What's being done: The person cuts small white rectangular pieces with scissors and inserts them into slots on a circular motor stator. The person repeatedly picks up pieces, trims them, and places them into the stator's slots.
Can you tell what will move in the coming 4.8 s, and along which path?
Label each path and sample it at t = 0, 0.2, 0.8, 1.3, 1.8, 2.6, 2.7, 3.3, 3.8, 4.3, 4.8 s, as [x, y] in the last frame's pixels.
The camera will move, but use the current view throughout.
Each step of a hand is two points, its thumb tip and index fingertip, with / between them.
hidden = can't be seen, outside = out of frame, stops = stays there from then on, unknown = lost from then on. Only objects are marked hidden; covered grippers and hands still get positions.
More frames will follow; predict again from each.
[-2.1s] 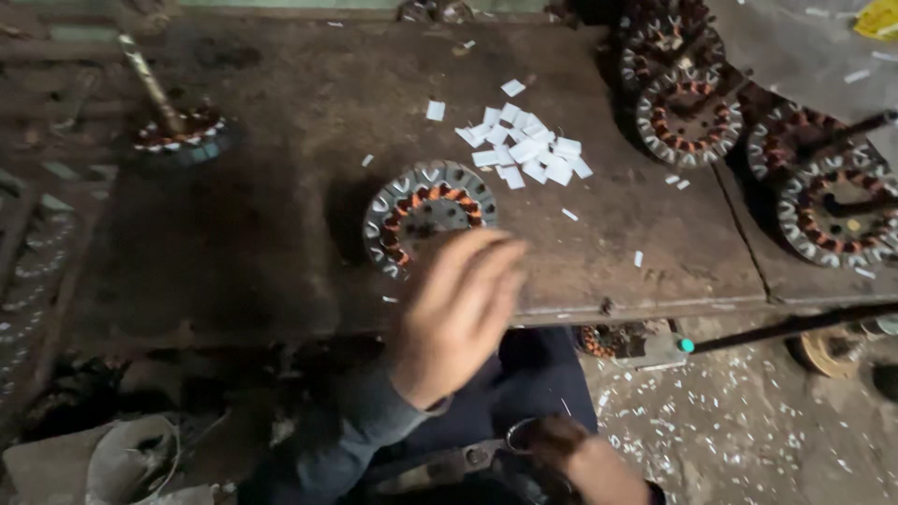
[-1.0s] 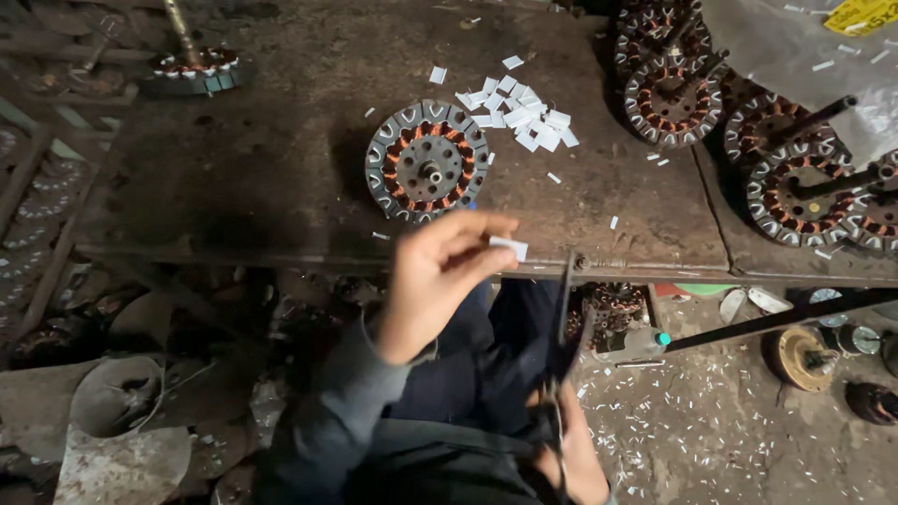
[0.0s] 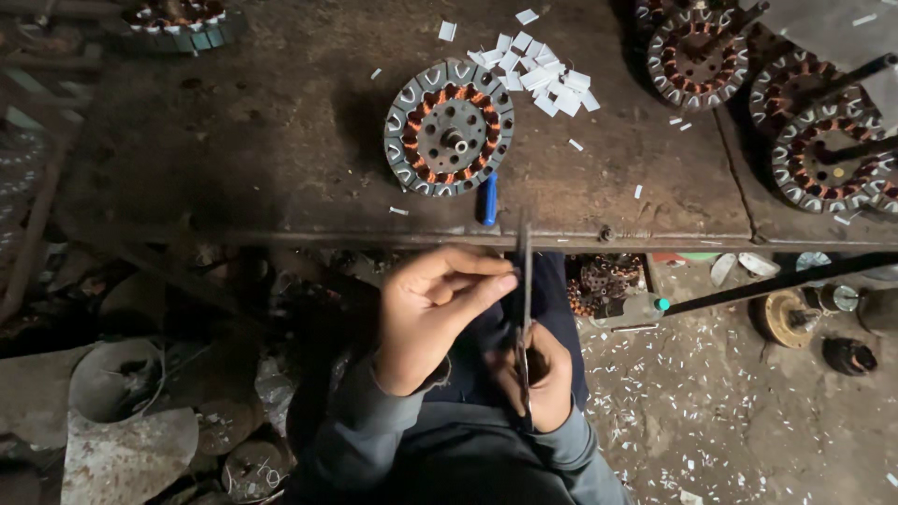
circular motor stator with copper windings: [449, 128] [449, 128] [449, 128] [449, 128] [449, 128] [449, 128] [450, 126] [474, 171] stops
large metal scissors: [523, 325] [516, 323] [506, 339] [472, 359] stops
small white rectangular piece: [515, 274] [508, 275] [458, 263] [501, 283] [507, 265] [491, 106] [489, 66] [488, 109] [486, 147] [485, 145] [478, 145]
left hand: [500, 287]/[500, 270] [491, 289]/[492, 268] [449, 277]/[445, 261] [490, 289]/[492, 272] [498, 276]/[489, 281] [444, 52]/[424, 24] [479, 28]/[465, 5] [463, 157]/[467, 121] [457, 155]/[457, 116] [453, 152]/[454, 117] [463, 158]/[464, 123]
right hand: [494, 358]/[517, 359] [487, 358]/[512, 350] [511, 374]/[523, 372] [514, 311]/[516, 285] [519, 271]/[511, 265] [495, 118]/[509, 123] [493, 77]/[505, 86] [498, 160]/[506, 159] [478, 163]/[493, 156] [484, 162]/[494, 160] [489, 152]/[504, 166]

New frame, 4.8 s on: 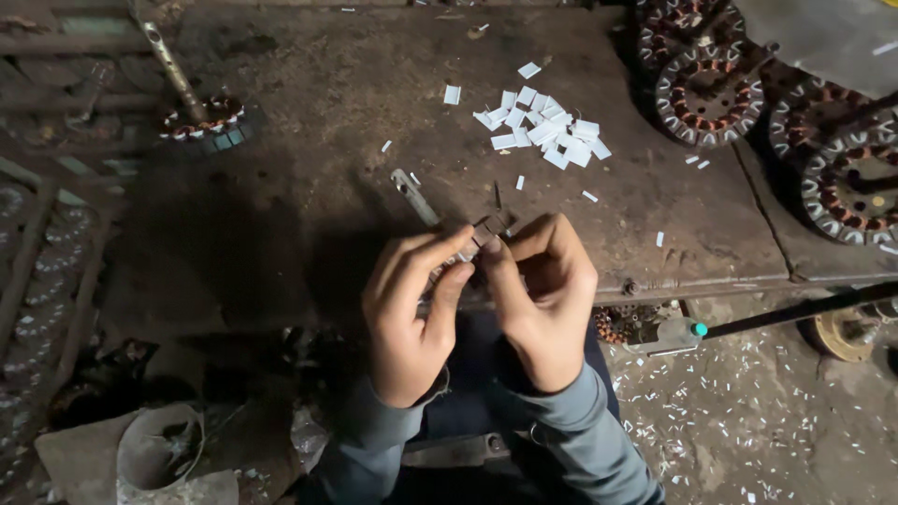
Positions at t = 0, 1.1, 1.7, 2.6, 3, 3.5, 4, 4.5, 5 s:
circular motor stator with copper windings: [477, 247] [467, 278] [511, 336] [459, 213] [479, 208] stops
large metal scissors: [488, 446] [488, 446] [488, 446] [488, 446] [488, 446] [533, 449] [587, 404] [547, 380] [537, 390]
small white rectangular piece: hidden hidden hidden [551, 156] [583, 213] [526, 275] [463, 343] [514, 337] [480, 341]
left hand: [463, 262]/[461, 229] [452, 289]/[429, 261] [489, 330]/[469, 305] [461, 171]/[445, 136] [605, 318]/[616, 277] [602, 315]/[617, 299] [454, 355]/[450, 333] [503, 356]/[501, 338] [477, 354]/[475, 348]
right hand: [491, 245]/[507, 259] [471, 282]/[485, 255] [505, 329]/[528, 298] [551, 181]/[545, 151] [644, 308]/[643, 280] [615, 464]/[603, 447] [576, 473]/[573, 427] [522, 446]/[547, 397] [527, 421]/[541, 419]

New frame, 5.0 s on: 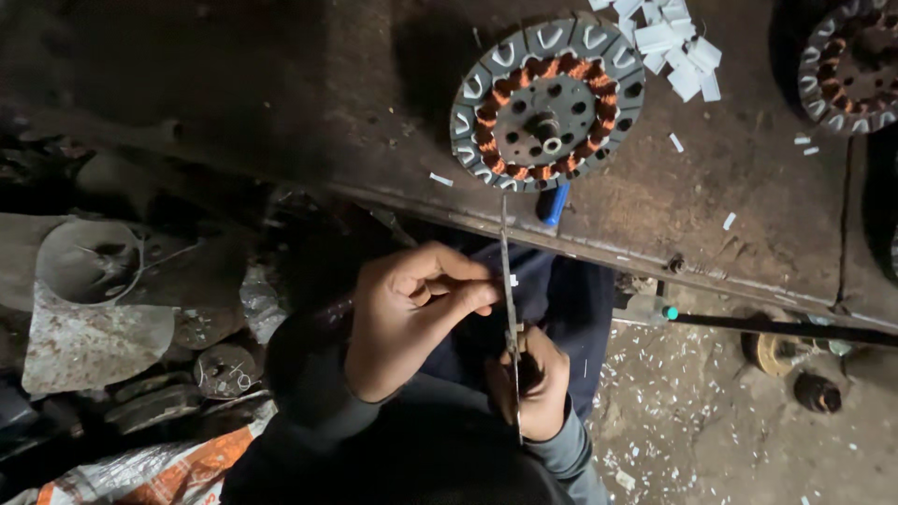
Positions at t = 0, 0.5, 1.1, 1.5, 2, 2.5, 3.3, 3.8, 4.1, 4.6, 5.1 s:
circular motor stator with copper windings: [547, 105] [547, 105] [547, 105] [547, 105] [547, 105] [547, 184] [554, 210] [551, 192] [552, 185] [490, 193] [492, 260]
large metal scissors: [514, 334] [503, 397] [490, 396] stops
small white rectangular piece: [504, 285] [471, 258] [579, 301] [565, 291] [670, 181] [617, 198] [594, 232] [606, 212] [571, 214] [509, 218] hidden
left hand: [485, 291]/[484, 282] [448, 273]/[453, 244] [556, 311]/[551, 304] [548, 295]/[529, 291] [748, 33]/outside [579, 194]/[590, 150] [573, 240]/[584, 188] [558, 205]/[567, 164] [540, 200]/[552, 159] [491, 224]/[470, 160] [499, 288]/[479, 241]
right hand: [492, 359]/[508, 363] [546, 450]/[540, 407] [572, 316]/[575, 305] [557, 303]/[560, 292] [660, 203]/[665, 198] [608, 220]/[615, 210] [601, 237]/[612, 228] [575, 229]/[604, 221] [582, 208]/[609, 205] [518, 217]/[556, 171] [520, 262]/[552, 233]

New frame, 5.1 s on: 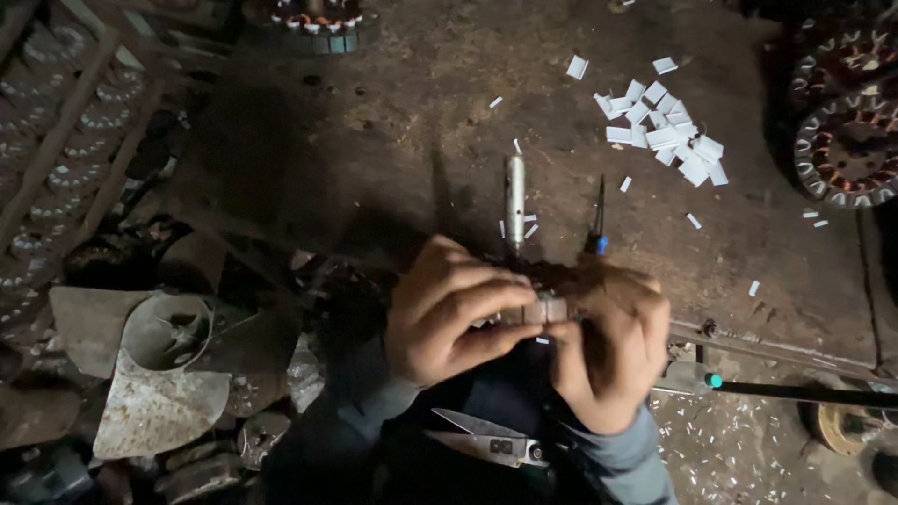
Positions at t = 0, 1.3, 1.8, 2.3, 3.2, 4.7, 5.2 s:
circular motor stator with copper windings: [530, 309] [543, 194] [626, 184] stops
large metal scissors: [530, 452] [530, 452] [530, 452] [532, 456] [619, 430] [646, 400] [624, 410]
small white rectangular piece: hidden hidden hidden hidden [763, 222] [692, 344] hidden
left hand: [539, 330]/[523, 289] [527, 175]/[523, 134] [552, 169]/[552, 121] [722, 166]/[725, 160] [743, 216]/[763, 204] [664, 347]/[677, 335] [657, 340]/[658, 323]
right hand: [554, 309]/[580, 284] [585, 160]/[576, 133] [564, 435]/[574, 417] outside/[578, 461] [583, 477]/[577, 438] [596, 412]/[619, 422] [600, 422]/[613, 436]

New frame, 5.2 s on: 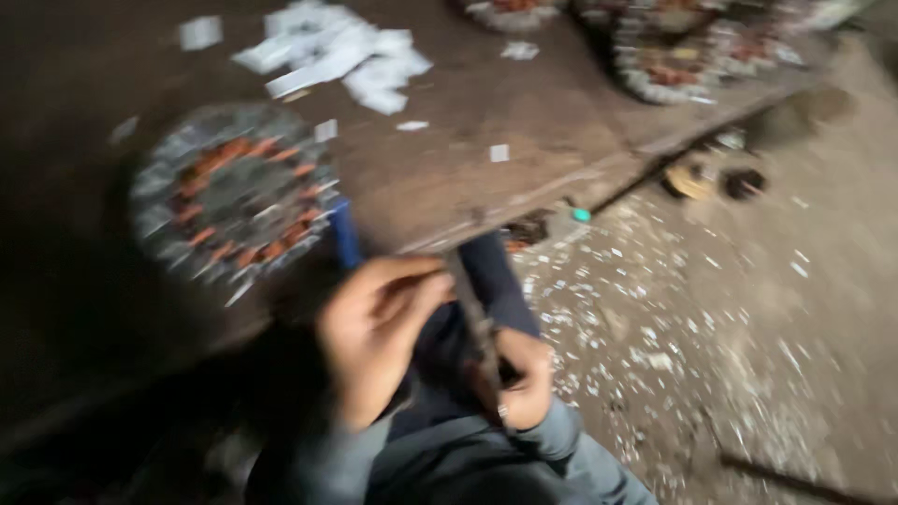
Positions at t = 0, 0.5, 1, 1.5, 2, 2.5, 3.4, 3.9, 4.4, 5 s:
circular motor stator with copper windings: [236, 196] [236, 196] [236, 196] [236, 196] [236, 196] [162, 230] [166, 238] [157, 248] [198, 193] [198, 193]
large metal scissors: [481, 337] hidden hidden hidden [425, 388] [425, 388] [425, 388] [425, 388] [425, 388] [457, 372]
small white rectangular piece: hidden hidden hidden [325, 353] [164, 158] [143, 165] [106, 177] hidden hidden hidden
left hand: [429, 286]/[421, 267] [387, 287]/[381, 280] [387, 308]/[384, 305] [358, 319]/[353, 317] [20, 170]/outside [62, 175]/[95, 138] [89, 176]/[88, 150] [100, 189]/[80, 168] [253, 219]/[234, 186] [444, 232]/[410, 155]
right hand: [468, 363]/[486, 366] [460, 394]/[447, 361] [431, 319]/[429, 313] [369, 372]/[366, 346] [177, 171]/[211, 177] [134, 160]/[160, 152] [130, 186]/[119, 165] [120, 188]/[121, 175] [375, 359]/[377, 339] [511, 397]/[503, 360]

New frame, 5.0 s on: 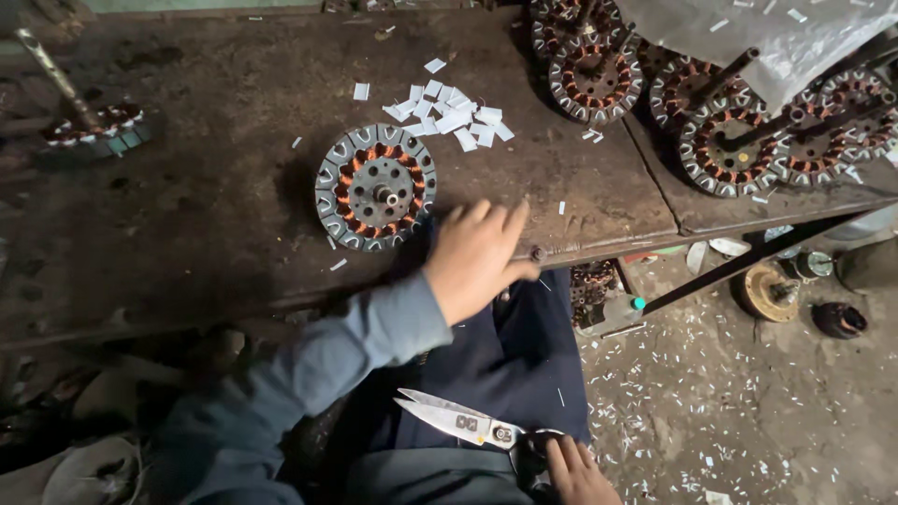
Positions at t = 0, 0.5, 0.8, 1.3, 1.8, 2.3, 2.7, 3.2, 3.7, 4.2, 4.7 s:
large metal scissors: [501, 433] [535, 454] [585, 419] [495, 343] [484, 346] [480, 360] [482, 377] [466, 433] [518, 459] [478, 381] [438, 359]
small white rectangular piece: hidden [463, 263] [444, 280] [464, 298] [447, 293] [435, 292] [375, 280] [447, 307] [373, 293] [342, 303] [377, 323]
left hand: [529, 266]/[517, 201] [467, 272]/[464, 257] [447, 291]/[452, 273] [449, 311]/[449, 292] [431, 304]/[432, 295] [424, 304]/[426, 287] [368, 293]/[360, 276] [434, 317]/[438, 297] [371, 305]/[372, 284] [342, 319]/[337, 297] [371, 339]/[363, 321]
right hand: [551, 476]/[551, 433] [575, 492]/[571, 458] [560, 468]/[567, 450] [462, 390]/[484, 354] [470, 391]/[479, 369] [469, 397]/[481, 384] [493, 423]/[493, 392] [507, 402]/[503, 372] [556, 466]/[534, 451] [483, 441]/[499, 391] [428, 402]/[453, 375]

